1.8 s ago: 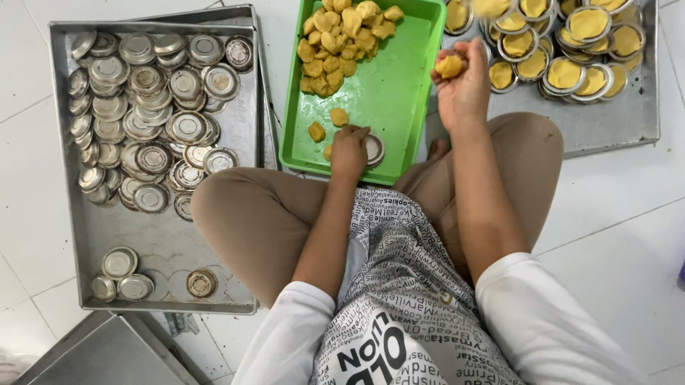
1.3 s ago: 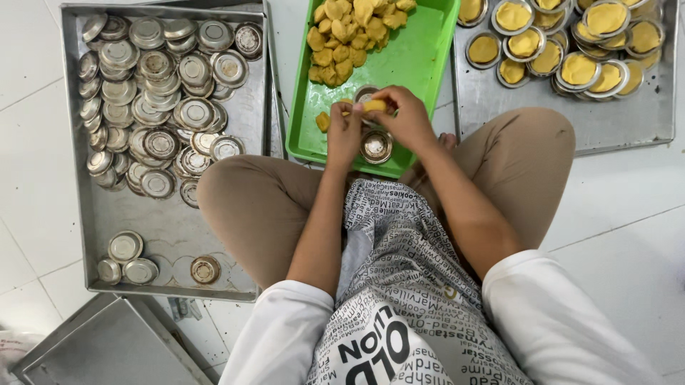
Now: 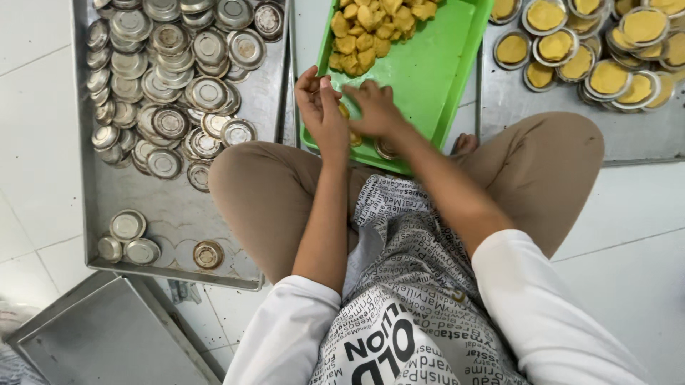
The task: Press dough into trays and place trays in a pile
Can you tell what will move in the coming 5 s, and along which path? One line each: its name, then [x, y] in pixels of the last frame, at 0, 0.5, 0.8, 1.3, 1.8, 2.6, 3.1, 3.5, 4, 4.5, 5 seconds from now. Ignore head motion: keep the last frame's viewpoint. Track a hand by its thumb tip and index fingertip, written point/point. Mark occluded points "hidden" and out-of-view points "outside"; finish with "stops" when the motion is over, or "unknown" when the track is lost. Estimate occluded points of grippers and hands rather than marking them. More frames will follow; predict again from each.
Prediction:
small round metal mold: [387, 148] [387, 148] [399, 140] [399, 94] [397, 102] hidden hidden hidden hidden hidden hidden
small round metal mold: hidden hidden hidden [398, 135] [398, 135] [391, 123] [393, 92] [402, 97] hidden hidden hidden
small round metal mold: hidden hidden hidden hidden hidden hidden [398, 131] [398, 131] [392, 127] [384, 87] [390, 90]
handful of yellow dough pieces: hidden [409, 76] [464, 84] [410, 100] [416, 129] [424, 80] [429, 74] [434, 70] [440, 64] [416, 92] [404, 123]
left hand: [323, 82]/[318, 70] [359, 95]/[358, 85] [393, 127]/[392, 121] [389, 96]/[382, 96] [405, 99]/[392, 74] [375, 115]/[370, 112] [392, 92]/[388, 83] [392, 92]/[395, 75] [379, 120]/[380, 112] [382, 91]/[370, 86] [390, 86]/[384, 66]
right hand: [341, 120]/[344, 85] [409, 70]/[409, 44] [471, 62]/[471, 57] [392, 105]/[395, 90] [403, 89]/[394, 109] [418, 92]/[423, 70] [391, 88]/[392, 91] [400, 88]/[406, 104] [446, 60]/[452, 50] [390, 95]/[410, 86] [399, 84]/[392, 79]

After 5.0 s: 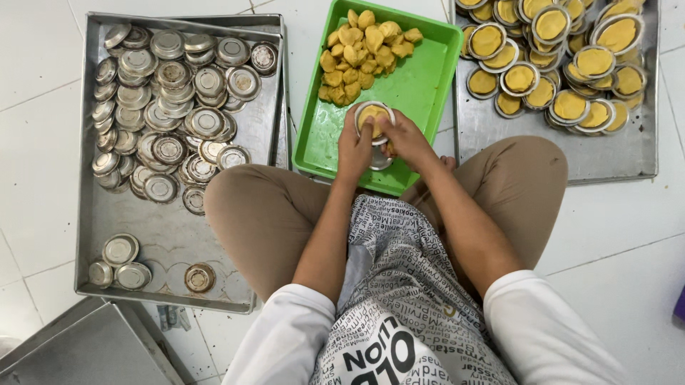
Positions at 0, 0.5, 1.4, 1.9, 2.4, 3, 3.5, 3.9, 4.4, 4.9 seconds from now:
small round metal mold: [374, 121] [373, 125] [427, 82] [520, 33] stops
small round metal mold: [379, 157] [379, 157] [361, 124] [368, 109] [378, 117] [385, 123] hidden hidden hidden hidden
handful of yellow dough pieces: [387, 150] [401, 138] [426, 116] [376, 113] [377, 116] [387, 124] hidden hidden hidden hidden
left hand: [372, 118]/[367, 100] [357, 116]/[353, 113] [357, 118]/[356, 112] [366, 110]/[360, 98] [382, 117]/[367, 103] [377, 118]/[378, 101] [322, 101]/[323, 89] [115, 181]/[114, 168] [173, 197]/[168, 202] [185, 167]/[185, 176]
right hand: [381, 115]/[375, 111] [371, 128]/[377, 125] [429, 87]/[427, 93] [370, 123]/[371, 88] [378, 112]/[379, 111] [386, 111]/[386, 118] [413, 91]/[414, 92] [367, 101]/[369, 96] [220, 76]/[224, 68] [159, 73]/[172, 48]

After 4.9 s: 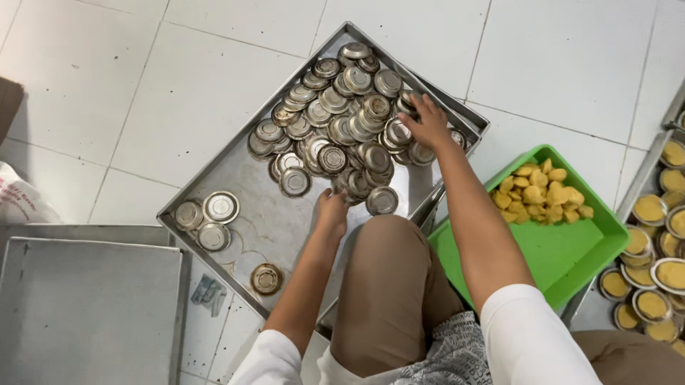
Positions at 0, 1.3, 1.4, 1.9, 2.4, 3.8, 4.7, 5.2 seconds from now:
stack of empty metal molds: hidden [324, 158] [325, 165] [307, 197] [322, 184] [296, 219] [340, 191] [313, 199]
stack of empty metal molds: hidden [281, 190] [275, 203] [282, 210] [289, 218] hidden hidden hidden
left hand: [348, 189]/[330, 188] [293, 186]/[264, 179] [284, 200]/[267, 196] [285, 202]/[288, 196] [274, 219]/[288, 215] [289, 219]/[280, 221] [317, 214]/[298, 213] [301, 218]/[283, 207]
right hand: [398, 112]/[413, 96] [319, 166]/[334, 155] [324, 171]/[336, 156] [310, 188]/[325, 172] [330, 172]/[325, 173] [294, 209]/[295, 206] [341, 187]/[353, 174] [318, 211]/[334, 192]

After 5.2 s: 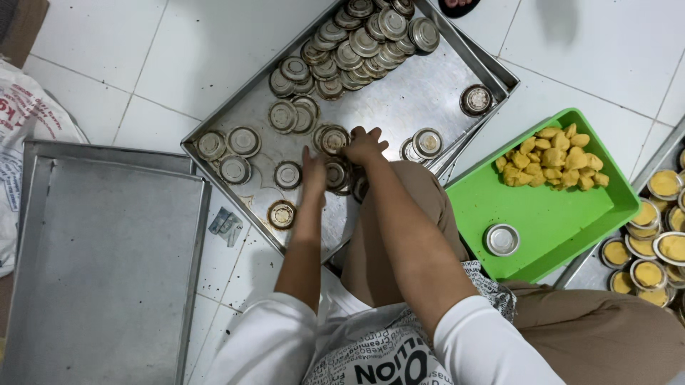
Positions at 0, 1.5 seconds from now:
left hand: [323, 153]/[305, 145] [313, 127]/[312, 135]
right hand: [339, 151]/[355, 136] [333, 133]/[335, 122]

